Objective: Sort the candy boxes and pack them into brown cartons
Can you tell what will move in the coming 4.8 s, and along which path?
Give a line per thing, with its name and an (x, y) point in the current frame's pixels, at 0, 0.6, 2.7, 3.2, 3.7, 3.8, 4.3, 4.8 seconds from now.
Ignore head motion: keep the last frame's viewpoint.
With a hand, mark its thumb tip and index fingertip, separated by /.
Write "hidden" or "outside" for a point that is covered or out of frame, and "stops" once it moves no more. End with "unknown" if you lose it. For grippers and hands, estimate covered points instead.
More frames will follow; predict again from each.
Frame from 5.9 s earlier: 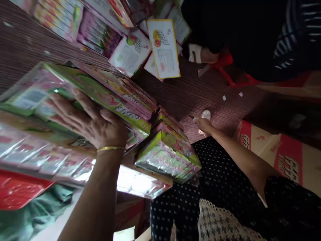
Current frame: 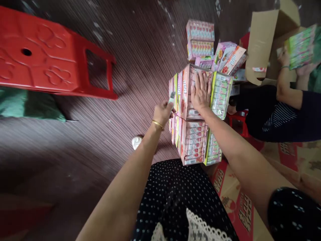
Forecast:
small utility knife: (172, 99) (183, 90) hidden hidden (160, 118) (154, 131) (160, 140) hidden
left hand: (172, 103)/(173, 106) (182, 91)/(181, 98) (168, 98)/(169, 102) unknown

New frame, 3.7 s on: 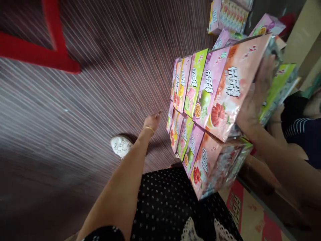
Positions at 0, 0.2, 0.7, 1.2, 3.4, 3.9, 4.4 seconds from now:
small utility knife: (158, 114) (150, 135) (167, 162) hidden hidden (166, 128) (151, 178)
left hand: (160, 114)/(159, 121) (151, 134)/(151, 142) (168, 163)/(165, 171) unknown
right hand: (252, 87)/(255, 64) (255, 82)/(252, 62) (228, 164)/(225, 144) (214, 152)/(217, 134) (216, 165)/(219, 153) unknown

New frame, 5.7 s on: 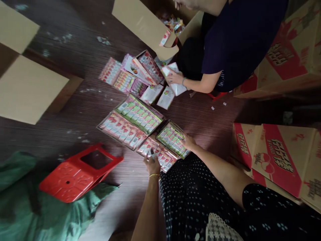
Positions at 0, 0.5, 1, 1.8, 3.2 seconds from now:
small utility knife: (152, 155) (155, 152) (164, 148) (162, 149) (182, 117)
candy box stack with green top: (174, 139) (173, 138) (178, 132) (177, 132) (191, 102)
candy box stack with pink top: (157, 153) (158, 154) (165, 150) (164, 150) (183, 120)
left hand: (155, 156)/(156, 157) (158, 154)/(159, 155) (166, 150)/(166, 151) (165, 150)/(165, 152) (187, 118)/(185, 119)
right hand: (179, 140)/(181, 133) (179, 140)/(181, 134) (184, 133)/(184, 128) (184, 133)/(183, 129) (197, 100)/(196, 96)

